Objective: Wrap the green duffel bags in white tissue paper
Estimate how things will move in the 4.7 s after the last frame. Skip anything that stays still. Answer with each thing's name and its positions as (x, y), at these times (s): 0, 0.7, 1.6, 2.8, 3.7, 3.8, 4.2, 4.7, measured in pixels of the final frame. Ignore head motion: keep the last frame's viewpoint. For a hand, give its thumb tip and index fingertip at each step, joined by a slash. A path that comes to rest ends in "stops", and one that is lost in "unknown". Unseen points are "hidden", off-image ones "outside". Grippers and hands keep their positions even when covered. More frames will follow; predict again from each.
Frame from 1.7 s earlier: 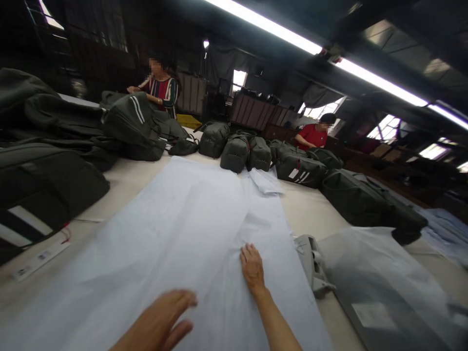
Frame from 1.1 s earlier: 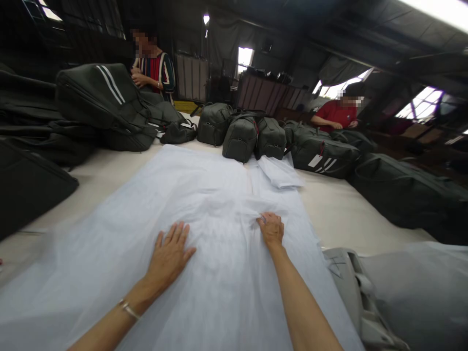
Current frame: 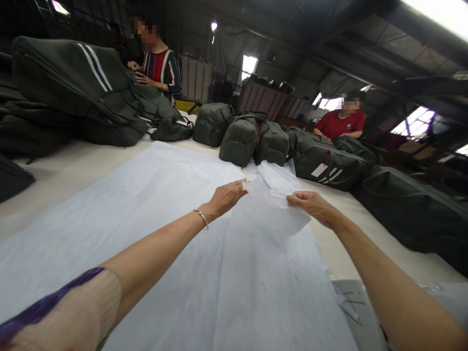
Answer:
large white tissue paper sheet: (161, 244) (161, 244) (161, 244) (155, 259) outside outside hidden hidden
small folded white tissue paper: (278, 200) (282, 186) stops
left hand: (246, 193)/(250, 185) (246, 175)/(242, 177) (154, 304)/(161, 275) unknown
right hand: (285, 199)/(294, 207) (310, 213)/(315, 194) (220, 308)/(229, 286) (193, 271)/(200, 254) unknown

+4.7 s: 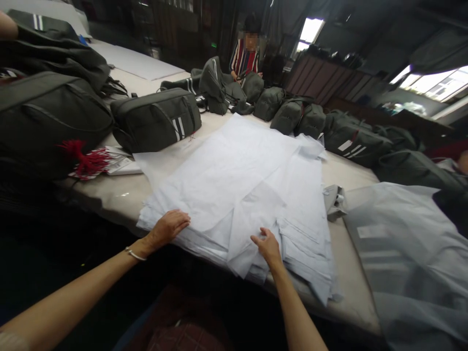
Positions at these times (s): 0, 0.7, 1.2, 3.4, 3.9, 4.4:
large white tissue paper sheet: (223, 180) (222, 179) (220, 184) (260, 143) stops
left hand: (189, 222)/(189, 223) (194, 207)/(191, 207) (189, 216)/(191, 217) unknown
right hand: (254, 236)/(258, 230) (225, 229)/(233, 233) (207, 227)/(207, 229) unknown

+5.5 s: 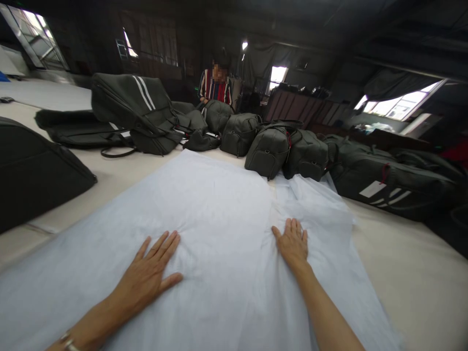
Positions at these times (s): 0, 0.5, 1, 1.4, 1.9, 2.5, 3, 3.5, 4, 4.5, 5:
left hand: (180, 276)/(181, 240) (179, 276)/(181, 240) (178, 278)/(180, 241) (172, 285)/(176, 246) (171, 285)/(174, 246) (165, 284)/(168, 243) (218, 317)/(228, 282) (223, 308)/(228, 279) (225, 315)/(229, 281) (219, 341)/(232, 285) (222, 336)/(232, 284)
right hand: (275, 230)/(290, 221) (279, 210)/(283, 203) (268, 205)/(273, 198) (265, 207)/(270, 199) (245, 216)/(252, 203) (239, 221)/(246, 205) (261, 227)/(267, 212) outside unknown

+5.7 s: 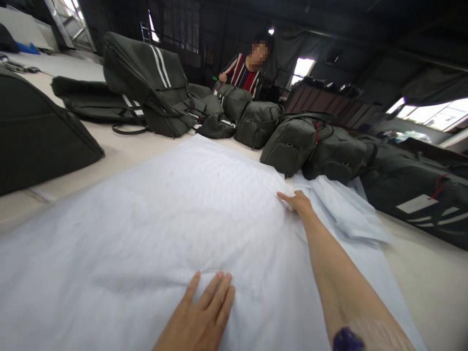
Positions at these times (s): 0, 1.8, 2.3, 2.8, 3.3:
left hand: (214, 333)/(241, 290) outside/(223, 288) outside/(209, 280) (156, 348)/(186, 267) (158, 347)/(187, 265)

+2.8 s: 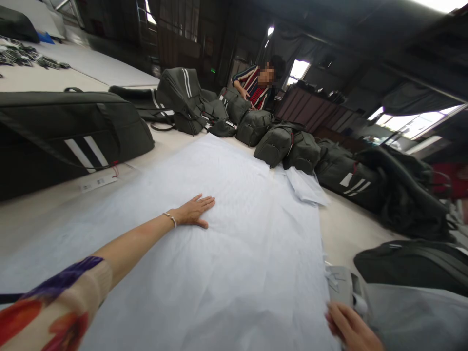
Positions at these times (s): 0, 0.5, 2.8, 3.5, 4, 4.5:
large white tissue paper sheet: (197, 229) (197, 229) (179, 274) (173, 284) (160, 289) (156, 290)
left hand: (208, 228)/(216, 204) (208, 229)/(216, 204) (53, 317)/(71, 282) outside outside unknown
right hand: (309, 279)/(308, 281) (235, 215)/(241, 218) outside (199, 320)/(214, 299) (202, 282)/(208, 279) (197, 281)/(206, 282)

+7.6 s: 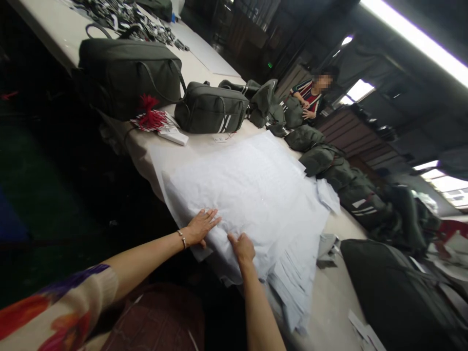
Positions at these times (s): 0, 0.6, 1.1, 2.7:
large white tissue paper sheet: (234, 195) (234, 195) (241, 192) (247, 188)
left hand: (204, 247)/(220, 219) (235, 216)/(242, 201) (251, 206)/(255, 191) (230, 247)/(247, 225)
right hand: (230, 236)/(236, 241) (258, 198)/(265, 195) (264, 183)/(269, 178) unknown

